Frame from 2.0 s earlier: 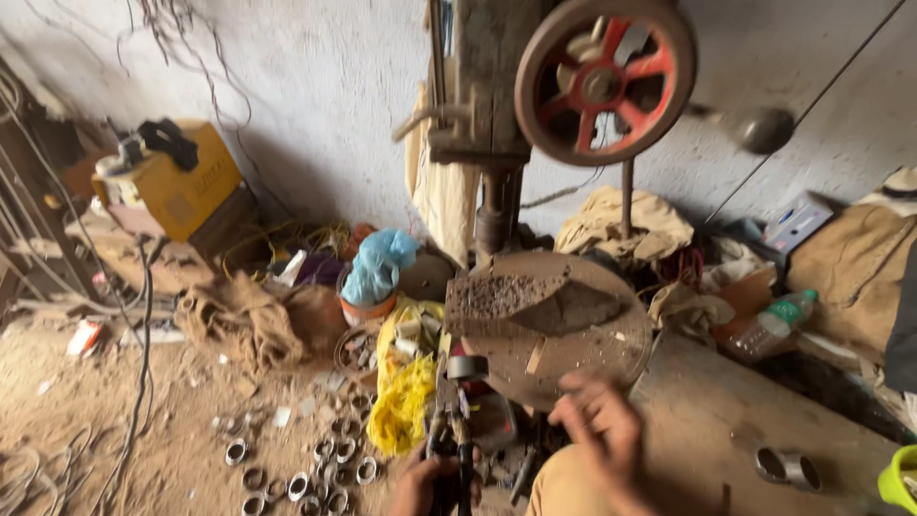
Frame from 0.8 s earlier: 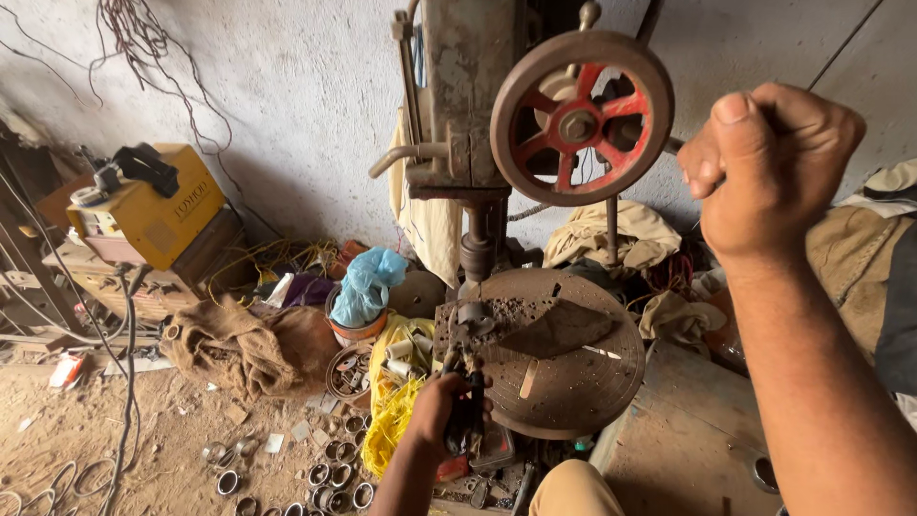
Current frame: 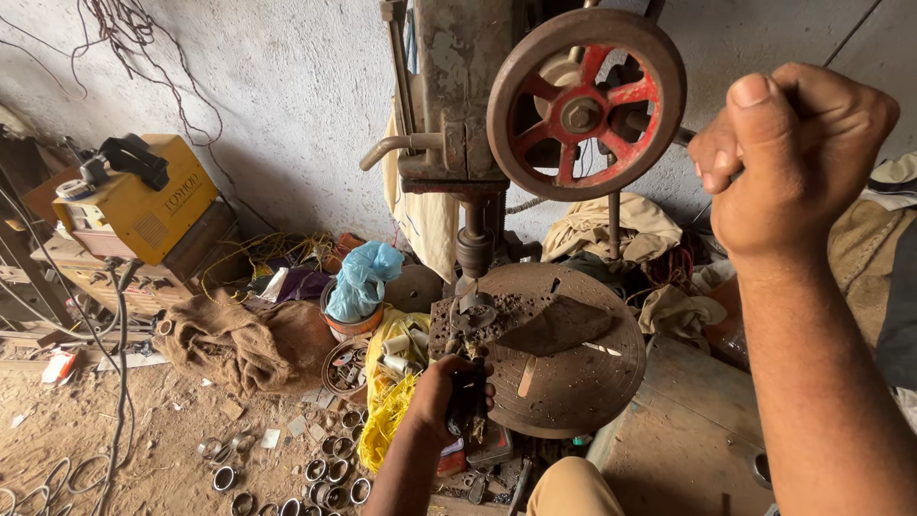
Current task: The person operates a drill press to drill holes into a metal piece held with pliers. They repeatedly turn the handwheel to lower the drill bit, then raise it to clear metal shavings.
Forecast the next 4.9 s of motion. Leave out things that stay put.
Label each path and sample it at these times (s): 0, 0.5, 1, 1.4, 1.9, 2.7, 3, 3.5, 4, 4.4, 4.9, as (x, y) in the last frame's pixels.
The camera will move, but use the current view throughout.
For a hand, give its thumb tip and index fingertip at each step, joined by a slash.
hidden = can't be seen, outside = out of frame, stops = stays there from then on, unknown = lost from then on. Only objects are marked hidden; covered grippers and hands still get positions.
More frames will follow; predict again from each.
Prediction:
drill press feed lever: (693, 140) (682, 162) (692, 139) (688, 142) (668, 187) (660, 205) (656, 190) (662, 213) (667, 220) (654, 224) (652, 218)
right hand: (747, 85)/(746, 159) (733, 127)/(717, 174) (741, 69)/(752, 149) (755, 107)/(757, 175) (725, 199)/(720, 237) (701, 250)/(686, 265) (659, 204)/(676, 235) (610, 230)/(660, 139) (616, 240)/(621, 173) (605, 239)/(613, 210) (640, 188)/(625, 185)

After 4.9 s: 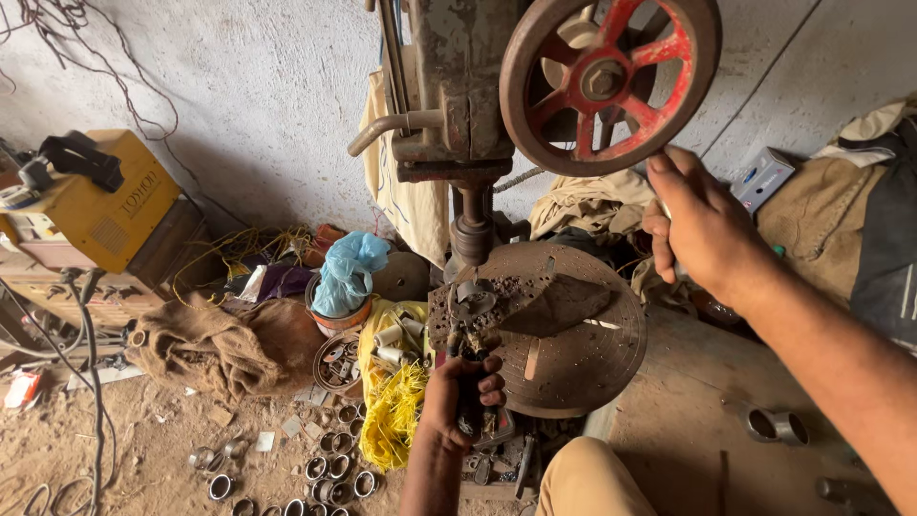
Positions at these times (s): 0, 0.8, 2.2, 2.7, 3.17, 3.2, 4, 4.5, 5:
drill press feed lever: (661, 189) (654, 188) (658, 190) (639, 199) (645, 192) stops
right hand: (652, 158)/(631, 157) (629, 192)/(638, 215) (612, 209)/(633, 198) (602, 206)/(623, 195) stops

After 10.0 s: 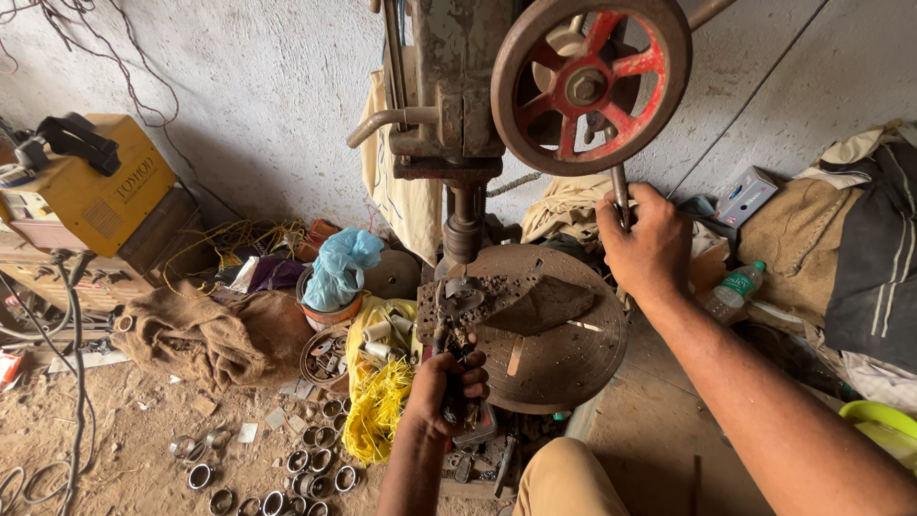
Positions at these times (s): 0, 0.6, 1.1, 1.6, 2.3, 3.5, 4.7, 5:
right hand: (601, 201)/(610, 204) (594, 215)/(621, 195) (578, 202)/(612, 207) stops

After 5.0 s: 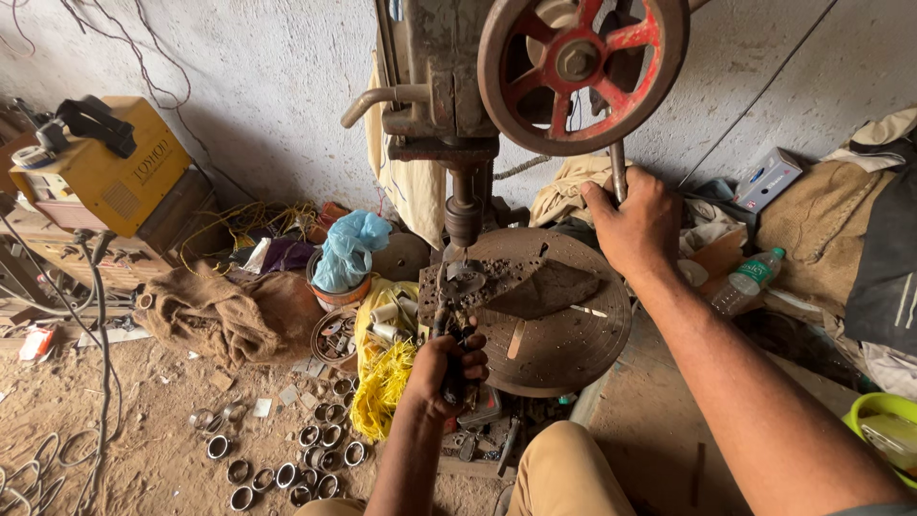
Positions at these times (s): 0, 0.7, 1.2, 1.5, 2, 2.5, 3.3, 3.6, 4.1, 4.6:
left hand: (461, 344)/(468, 325) (464, 348)/(466, 329) (468, 346)/(474, 324) (473, 348)/(478, 330) (472, 350)/(477, 333) (474, 350)/(481, 339) (472, 350)/(475, 327) stops

